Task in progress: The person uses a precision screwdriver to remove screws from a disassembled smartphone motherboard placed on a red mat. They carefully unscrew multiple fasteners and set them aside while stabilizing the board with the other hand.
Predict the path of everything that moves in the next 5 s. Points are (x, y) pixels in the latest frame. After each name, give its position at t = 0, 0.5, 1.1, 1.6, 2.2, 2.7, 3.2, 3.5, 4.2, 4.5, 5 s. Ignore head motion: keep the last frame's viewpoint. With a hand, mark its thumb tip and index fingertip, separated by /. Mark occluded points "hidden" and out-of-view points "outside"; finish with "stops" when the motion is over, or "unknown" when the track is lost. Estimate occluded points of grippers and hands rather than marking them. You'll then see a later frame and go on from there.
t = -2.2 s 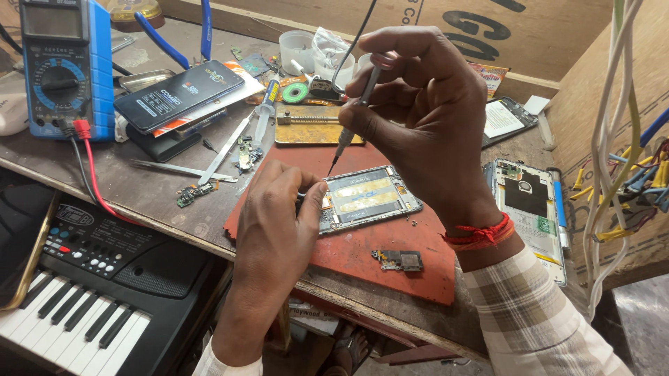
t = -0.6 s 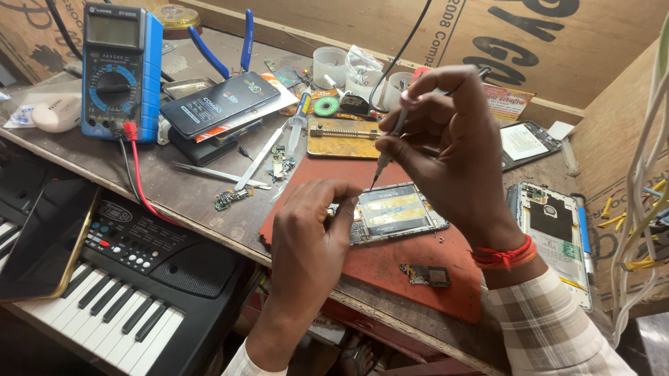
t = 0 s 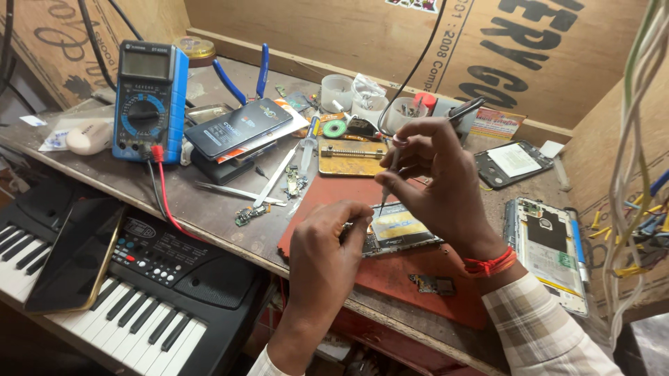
left hand: (368, 218)/(365, 213) (367, 223)/(361, 217) (366, 222)/(363, 218) (364, 221)/(365, 215) (361, 222)/(360, 216) (360, 227)/(361, 220) (365, 223)/(369, 208) (365, 219)/(370, 205) (361, 221)/(363, 199) stops
right hand: (378, 175)/(401, 137) (391, 181)/(413, 134) (390, 181)/(409, 131) (388, 184)/(402, 134) (386, 185)/(399, 134) (385, 185)/(400, 134) (389, 183)/(407, 129) (391, 183)/(409, 131) (393, 182)/(417, 124) (390, 183)/(413, 125) (382, 189)/(402, 130)

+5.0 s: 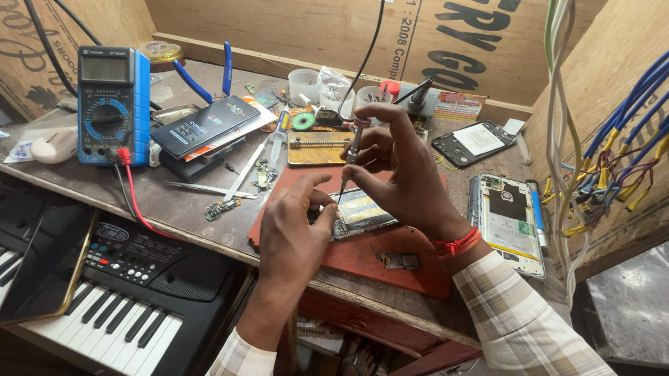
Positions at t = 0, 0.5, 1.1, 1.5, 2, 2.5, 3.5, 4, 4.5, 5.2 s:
precision screwdriver with pink cap: (350, 162) (350, 161) (352, 160) (359, 153) (358, 187) (363, 182) (361, 188) (360, 195) stops
left hand: (334, 207)/(329, 180) (335, 208)/(328, 178) (333, 208)/(327, 177) (334, 203)/(318, 161) (333, 197)/(309, 158) (337, 199)/(314, 157) (332, 198)/(311, 160) (323, 193)/(305, 158) stops
right hand: (346, 172)/(358, 115) (346, 173)/(356, 115) (349, 171)/(359, 113) (353, 166)/(337, 137) (340, 196)/(340, 191) (343, 196)/(349, 188) (343, 198)/(343, 190) (351, 208)/(346, 195) (348, 205)/(349, 198) (350, 206)/(351, 198)

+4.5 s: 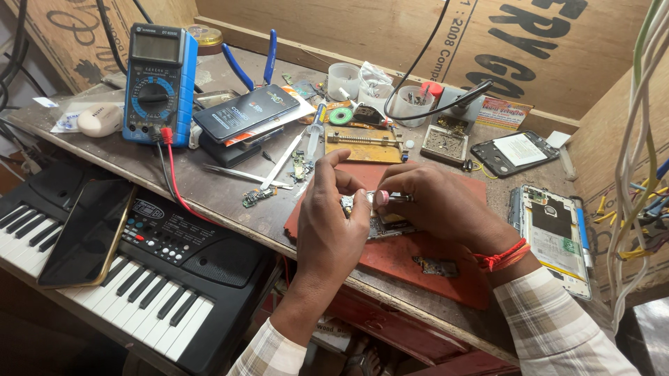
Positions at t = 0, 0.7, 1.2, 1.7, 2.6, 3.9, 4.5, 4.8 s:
precision screwdriver with pink cap: (397, 198) (399, 197) (398, 198) (400, 193) (400, 187) (394, 199) (404, 148) (403, 168)
opened smartphone with exposed motherboard and yellow strips: (384, 217) (384, 216) (385, 216) (386, 215) (386, 214) (386, 216) (395, 210) (398, 210)
right hand: (382, 207)/(383, 200) (384, 209)/(385, 200) (385, 211)/(383, 199) (387, 204)/(385, 196) (383, 193)/(387, 194) (382, 209)/(380, 199) (396, 162)/(388, 133) (403, 153)/(418, 124)

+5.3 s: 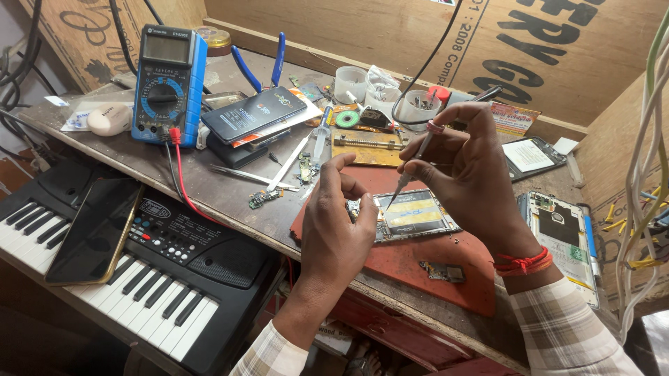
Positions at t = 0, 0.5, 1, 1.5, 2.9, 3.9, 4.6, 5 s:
precision screwdriver with pink cap: (412, 167) (407, 172) (405, 172) (395, 172) (392, 168) (397, 172) stops
left hand: (367, 198)/(351, 157) (365, 198)/(350, 159) (366, 198)/(350, 159) (366, 198)/(352, 158) (381, 235)/(362, 168) (382, 239)/(361, 163) stops
right hand: (407, 164)/(435, 127) (404, 168)/(432, 130) (403, 167)/(429, 131) (398, 174)/(414, 133) (387, 182)/(402, 136) (389, 179)/(412, 132) (396, 173)/(417, 138) (387, 175)/(416, 141)

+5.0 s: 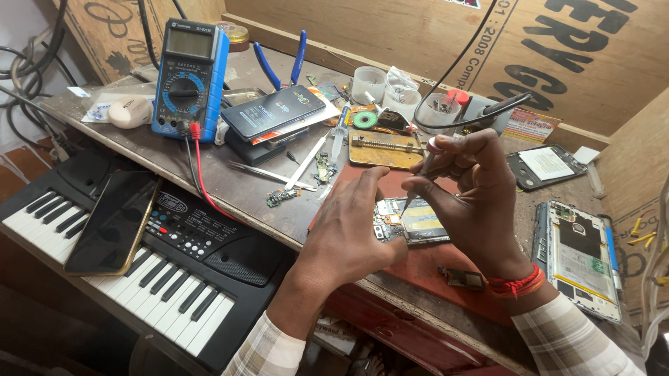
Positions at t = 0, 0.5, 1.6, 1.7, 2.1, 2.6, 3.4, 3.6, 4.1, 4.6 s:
precision screwdriver with pink cap: (419, 179) (419, 177) (422, 174) (422, 175) (415, 173) (415, 172) (416, 168) (414, 168) (422, 160) (459, 136)
left hand: (400, 243)/(381, 166) (400, 245)/(381, 167) (400, 240)/(382, 164) (400, 235)/(379, 164) (374, 208)/(373, 166) (374, 206)/(374, 171) (374, 206)/(379, 179) (386, 212)/(386, 204) (395, 216)/(391, 208) (399, 213)/(395, 208)
right hand: (408, 181)/(440, 148) (421, 176)/(442, 141) (414, 169)/(439, 133) (416, 170)/(437, 131) (432, 176)/(427, 132) (411, 173)/(429, 129) (409, 174)/(429, 129) (409, 174)/(427, 127) (422, 165)/(440, 118) (455, 140)/(494, 98)

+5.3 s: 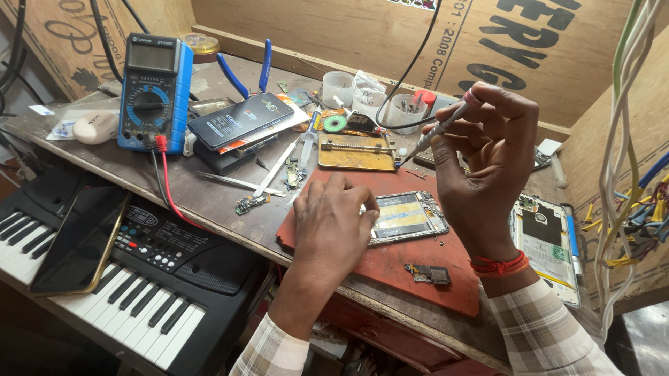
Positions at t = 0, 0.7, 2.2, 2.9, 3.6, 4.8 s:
precision screwdriver with pink cap: (436, 132) (436, 131) (451, 126) (417, 167) (402, 186) (462, 174)
left hand: (376, 215)/(370, 210) (380, 207)/(369, 205) (392, 207)/(388, 195) (375, 180)/(356, 151) (366, 177)/(347, 149) (327, 187)/(323, 161)
right hand: (437, 131)/(474, 101) (436, 133)/(474, 102) (453, 126)/(496, 96) (395, 164)/(389, 153) (382, 183)/(379, 185) (447, 185)/(449, 184)

